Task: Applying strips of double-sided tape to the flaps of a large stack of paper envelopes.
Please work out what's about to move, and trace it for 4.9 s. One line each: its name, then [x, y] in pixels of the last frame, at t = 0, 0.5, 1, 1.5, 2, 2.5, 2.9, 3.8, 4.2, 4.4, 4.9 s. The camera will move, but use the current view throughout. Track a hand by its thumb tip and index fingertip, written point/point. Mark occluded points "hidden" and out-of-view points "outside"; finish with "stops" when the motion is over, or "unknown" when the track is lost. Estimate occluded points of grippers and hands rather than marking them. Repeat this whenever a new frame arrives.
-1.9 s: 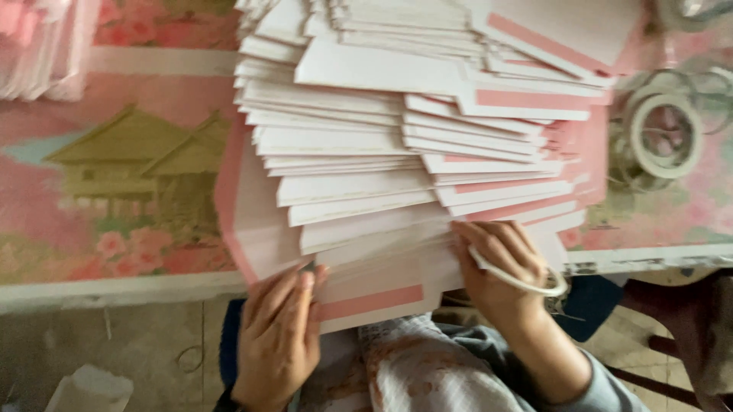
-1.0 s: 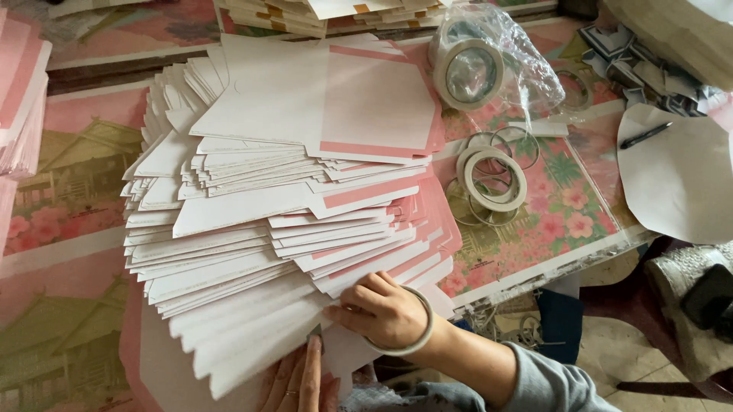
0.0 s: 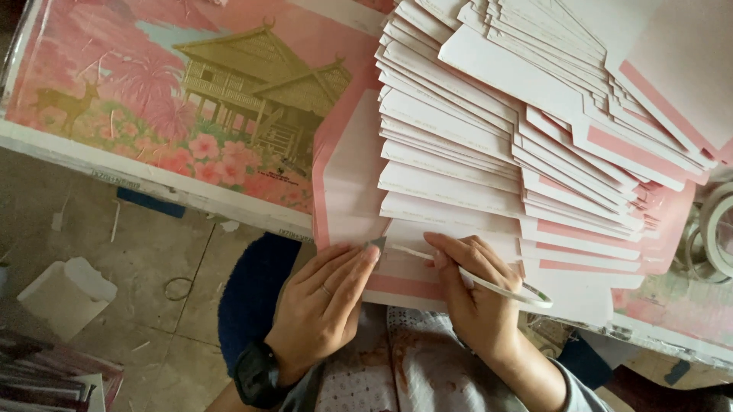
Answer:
thin roll of double-sided tape: [507, 288] [581, 306] [578, 315] [596, 315] [633, 325] [625, 295] [576, 316] [580, 310] [611, 316] [607, 291] [563, 318]
small metal cutter blade: [377, 244] [390, 238] [539, 262] [534, 268] [538, 282] [512, 227] [443, 215] [457, 240] [532, 271] [521, 238] [432, 222]
left hand: [358, 281]/[374, 254] [370, 273]/[389, 245] [516, 299]/[541, 268] [513, 294]/[538, 273] [502, 310]/[549, 286] [519, 285]/[516, 231] [427, 260]/[445, 226] [438, 283]/[463, 254] [507, 317]/[538, 274] [508, 296]/[531, 248] [406, 265]/[430, 230]
right hand: [442, 253]/[429, 237] [525, 251]/[526, 247] [552, 268]/[537, 255] [576, 272]/[547, 252] [558, 271]/[556, 250] [557, 268]/[553, 236] [502, 277]/[491, 265] [529, 251]/[527, 248] [569, 265]/[542, 249] [534, 253]/[540, 231] [485, 278]/[477, 265]

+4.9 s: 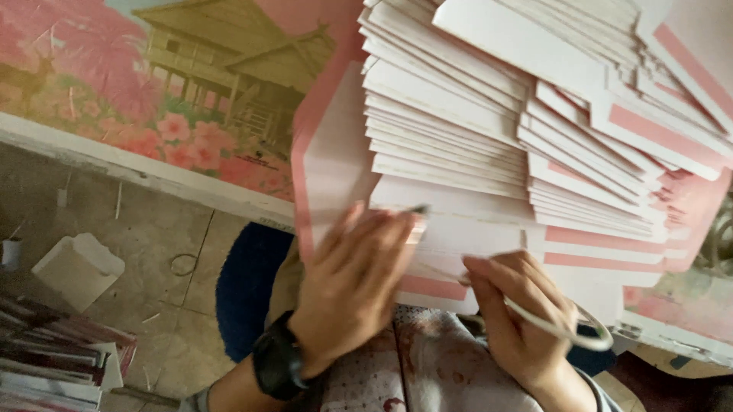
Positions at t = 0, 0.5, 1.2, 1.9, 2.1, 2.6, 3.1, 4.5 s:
thin roll of double-sided tape: [561, 324] [561, 318] [614, 325] [578, 357] [510, 303] [586, 311] [631, 332] [589, 316]
small metal cutter blade: [419, 212] [375, 228] [527, 262] [478, 227] [357, 231] [383, 229] hidden [373, 230]
left hand: [390, 259]/[415, 222] [360, 271]/[371, 237] [496, 313]/[541, 283] [452, 268]/[478, 233] [339, 276]/[350, 247] [367, 264]/[382, 238] [521, 332]/[572, 321] [358, 272]/[371, 243]
right hand: [476, 274]/[468, 260] [504, 246]/[504, 236] [563, 257]/[547, 245] [495, 296]/[493, 287] [440, 251]/[422, 238] [539, 243]/[535, 237] [554, 263]/[568, 259] [537, 249]/[535, 241]

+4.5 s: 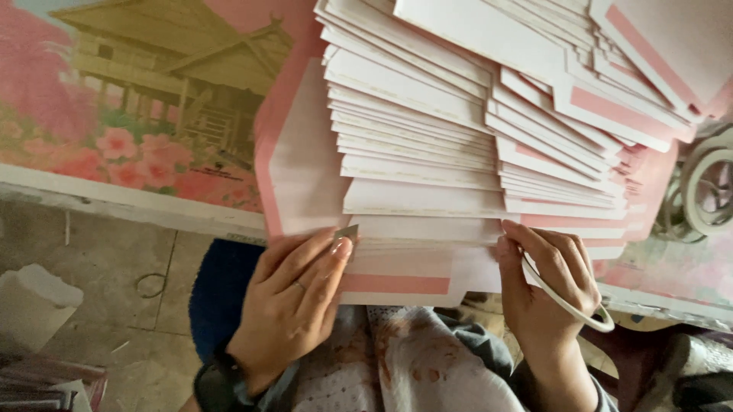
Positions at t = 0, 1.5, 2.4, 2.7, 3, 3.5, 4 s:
thin roll of double-sided tape: [567, 294] [629, 327] [565, 315] [576, 311] [511, 284] [554, 308] [583, 288]
small metal cutter blade: [348, 233] [468, 226] [304, 234] [319, 225] [334, 229] [351, 228] [536, 225]
left hand: [337, 279]/[347, 248] [453, 273]/[466, 237] [307, 252]/[302, 243] [312, 241]/[318, 235] [336, 276]/[335, 241] [339, 274]/[351, 238] [494, 273]/[539, 237]
right hand: [512, 234]/[510, 226] [550, 302]/[549, 273] [492, 281]/[488, 260] [502, 273]/[495, 251] [441, 246]/[428, 228] [489, 239]/[493, 225] [528, 234]/[520, 234]

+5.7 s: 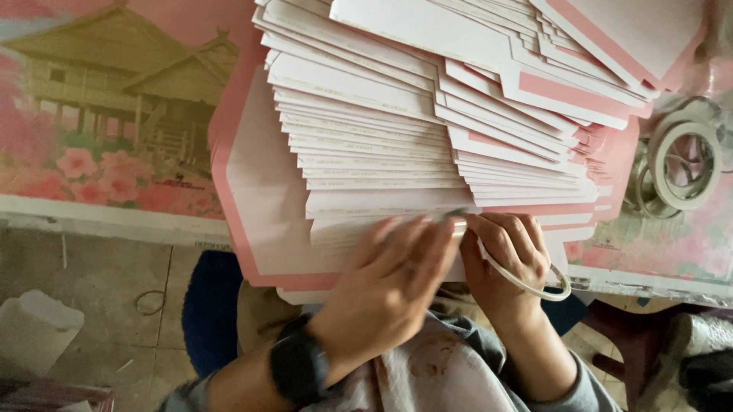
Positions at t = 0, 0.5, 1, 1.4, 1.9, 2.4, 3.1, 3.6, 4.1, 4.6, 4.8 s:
thin roll of double-sided tape: [525, 272] [550, 257] [469, 287] [516, 291] [546, 277] [566, 261] [438, 275] [530, 279] [547, 263] [539, 324] [458, 280]
small metal cutter blade: [456, 214] [463, 203] [299, 224] [316, 240] [389, 225] [461, 210] [289, 258] [370, 224] [416, 225] [462, 226] [290, 212]
left hand: [431, 273]/[454, 227] [453, 268]/[463, 217] [286, 280]/[294, 237] [304, 281]/[315, 252] [476, 287]/[523, 270] [453, 271]/[465, 220] [295, 293]/[289, 271] [362, 272]/[369, 236] [449, 281]/[499, 263] [443, 261]/[463, 227] [309, 265]/[290, 227]
right hand: [475, 221]/[465, 220] [477, 238]/[480, 201] [397, 252]/[382, 235] [451, 232]/[450, 223] [471, 233]/[468, 229] [488, 234]/[487, 208] [369, 241]/[355, 231] [470, 223]/[468, 220] [496, 224]/[476, 206] [458, 289]/[451, 279] [385, 255]/[368, 236]

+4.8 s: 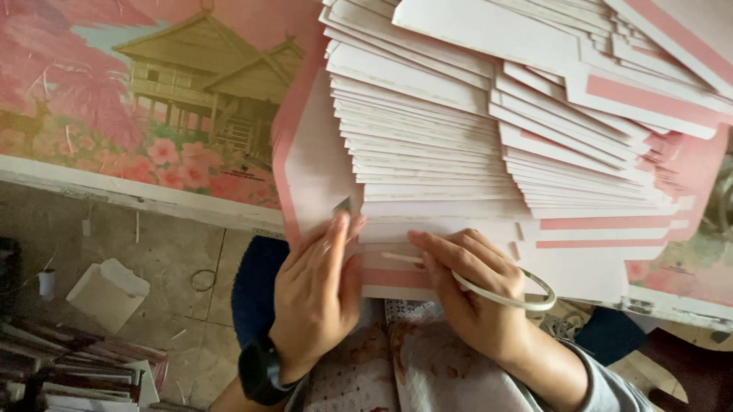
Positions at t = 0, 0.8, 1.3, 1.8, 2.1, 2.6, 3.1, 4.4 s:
thin roll of double-sided tape: [505, 287] [588, 283] [616, 270] [549, 298] [484, 269] [589, 287] [596, 270] [577, 300]
small metal cutter blade: [342, 207] [528, 220] [533, 242] [424, 211] [354, 248] [456, 222] [524, 244] [358, 226]
left hand: [357, 258]/[343, 221] [487, 271]/[530, 234] [509, 287]/[540, 253] [396, 253]/[418, 222] [341, 282]/[354, 258] [448, 272]/[459, 240] [502, 298]/[530, 257] [361, 271]/[358, 238]
right hand: [431, 256]/[415, 236] [531, 230]/[527, 230] [541, 228]/[532, 210] [472, 276]/[462, 262] [414, 250]/[401, 232] [533, 229]/[525, 225] [541, 222]/[519, 206] [506, 239]/[503, 224]

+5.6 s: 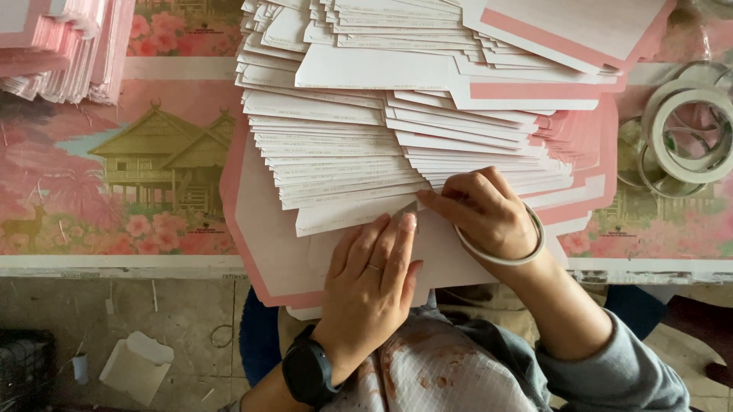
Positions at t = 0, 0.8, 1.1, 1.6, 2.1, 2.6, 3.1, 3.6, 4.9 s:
thin roll of double-sided tape: [500, 233] [413, 270] [504, 273] [541, 270] [533, 257] [418, 274] [511, 269] [535, 269] [420, 288]
small metal cutter blade: [409, 209] [287, 268] [302, 254] [358, 236] [416, 217] [285, 268] [295, 254] [468, 265] [317, 267]
left hand: [416, 258]/[410, 219] [291, 301]/[283, 278] [308, 290]/[299, 262] [459, 296]/[493, 278] [429, 267]/[418, 220] [289, 304]/[279, 280] [318, 289]/[295, 263] [443, 302]/[462, 272] [317, 305]/[317, 277]
right hand: [451, 190]/[422, 190] [354, 259]/[337, 249] [443, 231]/[433, 219] [462, 237]/[449, 226] [458, 254]/[455, 219] [359, 266]/[339, 253] [454, 230]/[448, 221] [487, 239]/[456, 228] [360, 269]/[338, 251]

